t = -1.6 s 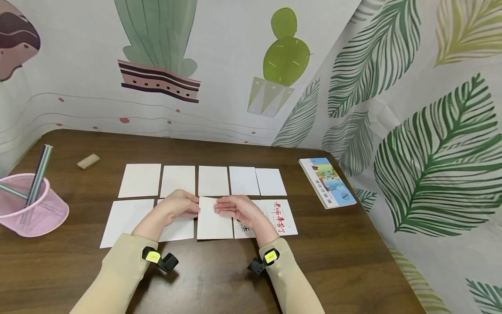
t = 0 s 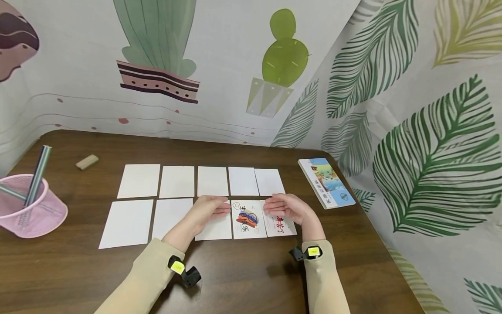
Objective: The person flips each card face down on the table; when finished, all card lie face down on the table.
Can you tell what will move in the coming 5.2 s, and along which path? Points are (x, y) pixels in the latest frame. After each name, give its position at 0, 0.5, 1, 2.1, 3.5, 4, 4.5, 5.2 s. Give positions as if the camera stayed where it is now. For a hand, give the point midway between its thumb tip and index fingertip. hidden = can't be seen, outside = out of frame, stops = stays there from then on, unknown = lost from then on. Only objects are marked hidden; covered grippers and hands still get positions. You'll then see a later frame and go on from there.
card with colorful cake drawing: (249, 219) (249, 218) (249, 218) (249, 217) (255, 210) (257, 205) (255, 201) (254, 201)
left hand: (226, 202) (229, 205) (229, 206) (230, 205) (236, 202) (243, 200) (249, 191) (259, 191)
right hand: (269, 200) (268, 201) (268, 200) (263, 202) (267, 197) (265, 193) (266, 192) (265, 187)

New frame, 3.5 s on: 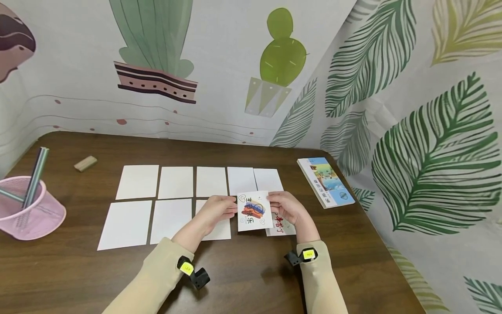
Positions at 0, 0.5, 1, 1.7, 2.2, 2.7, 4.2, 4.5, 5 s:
card with colorful cake drawing: (254, 210) (256, 205) (254, 201) (253, 201) (252, 200) (248, 206) (247, 218) stops
left hand: (235, 202) (242, 200) (248, 191) (258, 191) (252, 191) (237, 198) (229, 206) (228, 203) (243, 200)
right hand: (266, 197) (263, 192) (265, 192) (263, 187) (260, 188) (258, 193) (251, 202) (252, 201) (278, 195)

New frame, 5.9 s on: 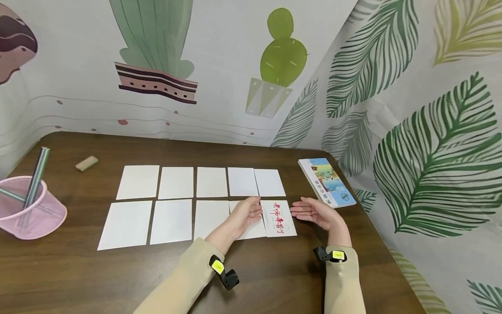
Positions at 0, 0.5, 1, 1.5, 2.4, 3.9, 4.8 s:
card with red Chinese writing: (278, 218) (278, 218) (279, 216) (279, 217) (277, 210) (271, 205) (277, 215)
left hand: (261, 200) (261, 201) (261, 201) (261, 201) (273, 198) (268, 195) (270, 213)
right hand: (298, 203) (297, 203) (292, 204) (287, 208) (286, 199) (276, 192) (278, 199)

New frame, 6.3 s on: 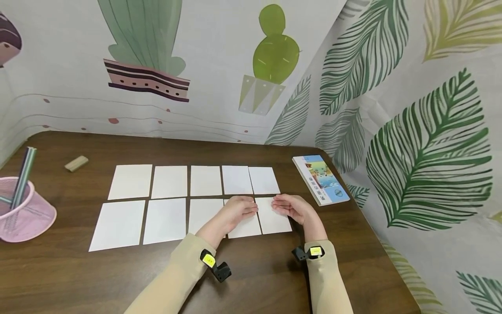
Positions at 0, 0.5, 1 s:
left hand: (255, 202) (231, 185) (190, 168)
right hand: (276, 199) (269, 190) (243, 174)

